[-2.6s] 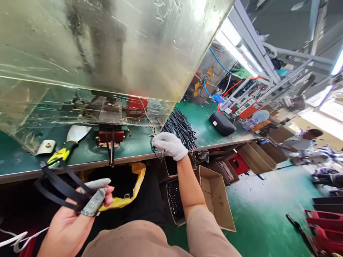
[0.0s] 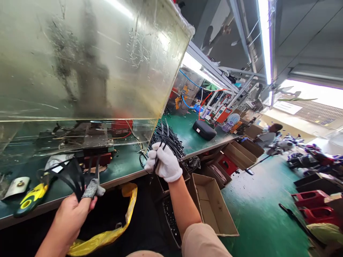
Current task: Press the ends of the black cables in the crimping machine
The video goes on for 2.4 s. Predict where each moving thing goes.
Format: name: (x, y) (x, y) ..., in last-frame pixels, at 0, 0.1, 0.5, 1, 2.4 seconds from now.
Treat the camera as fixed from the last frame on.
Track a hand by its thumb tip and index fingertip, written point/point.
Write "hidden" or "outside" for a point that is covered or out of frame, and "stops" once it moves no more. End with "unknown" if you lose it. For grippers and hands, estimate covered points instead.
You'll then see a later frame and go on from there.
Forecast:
pair of black cables: (160, 148) (157, 150) (140, 154) (108, 205) (92, 185)
right hand: (158, 149)/(155, 147) (154, 156)/(149, 154) (133, 177)/(125, 174) (110, 214)/(105, 215) (88, 181)/(76, 203)

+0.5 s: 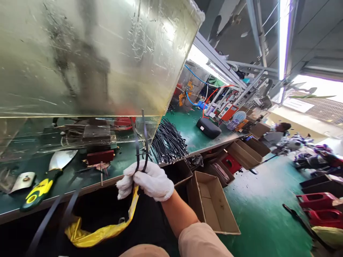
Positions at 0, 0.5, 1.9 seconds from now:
pair of black cables: (141, 153) (110, 204) (94, 183)
right hand: (135, 177)/(127, 173) (112, 212)/(107, 212) (90, 178)/(78, 200)

